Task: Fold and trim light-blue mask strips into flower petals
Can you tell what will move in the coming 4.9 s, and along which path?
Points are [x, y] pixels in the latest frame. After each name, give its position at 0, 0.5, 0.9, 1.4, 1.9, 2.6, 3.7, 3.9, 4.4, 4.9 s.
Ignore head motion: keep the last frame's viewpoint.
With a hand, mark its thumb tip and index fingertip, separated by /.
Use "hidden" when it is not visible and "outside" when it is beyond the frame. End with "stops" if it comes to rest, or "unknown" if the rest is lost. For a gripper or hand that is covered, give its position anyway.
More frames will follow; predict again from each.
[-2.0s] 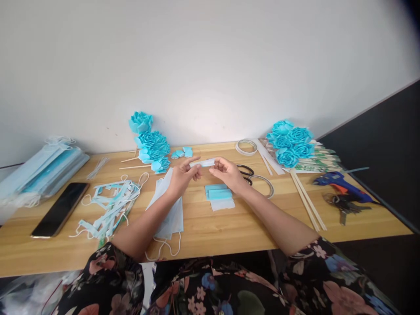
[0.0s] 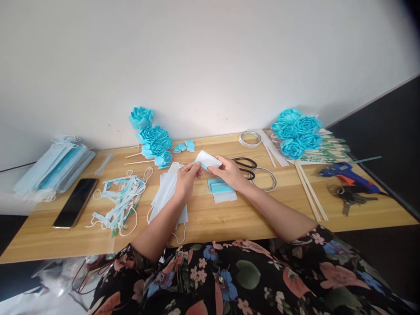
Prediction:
left hand: [201, 162]/[201, 172] [203, 163]/[203, 169] [202, 162]/[204, 165] [203, 163]/[206, 167] [207, 165]/[210, 172] [210, 169]/[212, 169] [203, 163]/[204, 166] [200, 161]/[204, 163] [202, 163]/[206, 165] [203, 163]/[205, 167]
right hand: [208, 168]/[207, 162] [214, 161]/[211, 152] [216, 165]/[201, 163] [217, 165]/[206, 160] [210, 167]/[211, 168] [211, 166]/[211, 168] [210, 167]/[208, 151] [211, 168]/[207, 153] [209, 168]/[206, 154] [212, 165]/[208, 152]

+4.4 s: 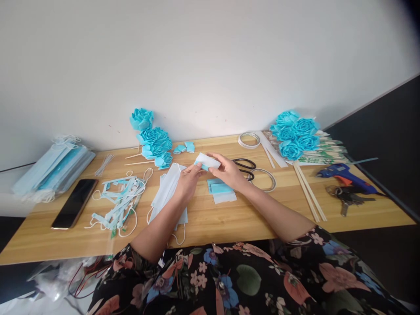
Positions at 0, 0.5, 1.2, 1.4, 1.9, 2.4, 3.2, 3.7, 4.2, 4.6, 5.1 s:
light-blue and white mask strip: [207, 162] [205, 161] [205, 162] [203, 161] [203, 161] [203, 161] [205, 164] [209, 163] [210, 169] [207, 171] [206, 172]
left hand: [202, 163]/[205, 166] [203, 164]/[205, 168] [205, 165]/[204, 171] [205, 166]/[204, 172] [206, 166]/[205, 173] [205, 166]/[205, 173] [208, 169]/[206, 175] [205, 166]/[206, 169] [207, 167]/[206, 176] [204, 166]/[204, 174] [207, 166]/[205, 171]
right hand: [209, 169]/[206, 155] [211, 166]/[208, 153] [212, 168]/[206, 172] [210, 168]/[207, 169] [211, 165]/[212, 164] [211, 164]/[212, 164] [211, 166]/[207, 155] [209, 170]/[206, 162] [212, 164]/[211, 163] [214, 170]/[208, 171] [214, 170]/[208, 171]

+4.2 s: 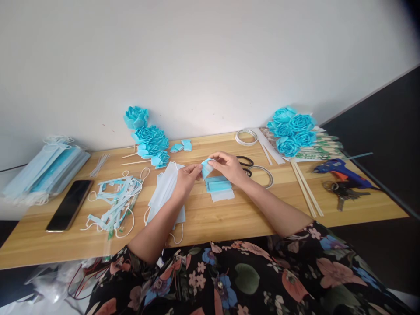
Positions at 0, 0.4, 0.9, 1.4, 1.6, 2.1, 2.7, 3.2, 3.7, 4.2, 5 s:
right hand: [209, 162]/[208, 161] [211, 168]/[205, 169] [212, 168]/[205, 169] [205, 167]/[207, 170] [205, 170]/[209, 171] [208, 163]/[212, 166] [207, 166]/[207, 164] [208, 165]/[209, 166] [209, 165]/[211, 167] [209, 165]/[212, 167] [207, 164]/[208, 167]

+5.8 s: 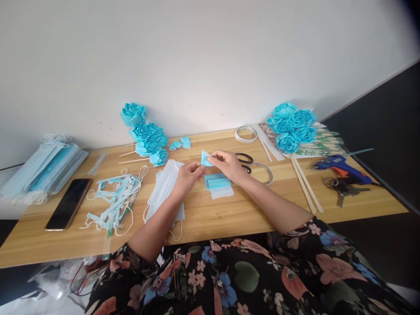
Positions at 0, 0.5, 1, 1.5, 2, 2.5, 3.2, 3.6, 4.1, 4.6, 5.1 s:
left hand: [205, 167]/[204, 172] [204, 163]/[202, 167] [204, 163]/[202, 167] [207, 165]/[203, 173] [206, 165]/[202, 172] [205, 164]/[201, 171] [206, 165]/[202, 172] [198, 157]/[202, 171] [206, 165]/[203, 170] [207, 166]/[204, 172] [205, 163]/[203, 168]

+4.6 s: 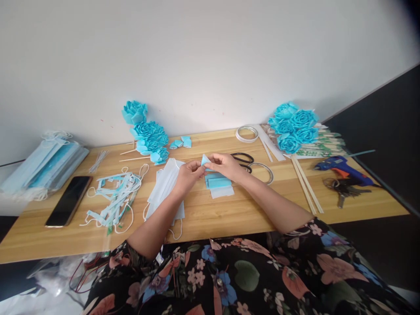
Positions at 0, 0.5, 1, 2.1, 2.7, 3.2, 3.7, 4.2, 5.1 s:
left hand: [208, 165]/[204, 171] [206, 162]/[203, 167] [203, 161]/[202, 168] [207, 163]/[203, 167] [204, 164]/[201, 167] [205, 163]/[203, 165] [207, 163]/[204, 168] [201, 159]/[199, 166] [203, 160]/[201, 168]
right hand: [205, 164]/[205, 163] [206, 160]/[211, 162] [206, 161]/[213, 164] [207, 159]/[211, 162] [206, 160]/[211, 163] [206, 159]/[211, 162] [207, 159]/[208, 162] [207, 163]/[203, 161] [205, 161]/[208, 161]

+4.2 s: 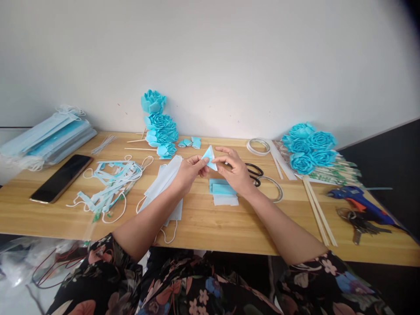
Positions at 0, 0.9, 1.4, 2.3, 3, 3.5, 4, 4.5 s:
left hand: [211, 158]/[207, 166] [214, 161]/[209, 169] [214, 162]/[211, 168] [220, 167]/[213, 174] [215, 164]/[212, 171] stops

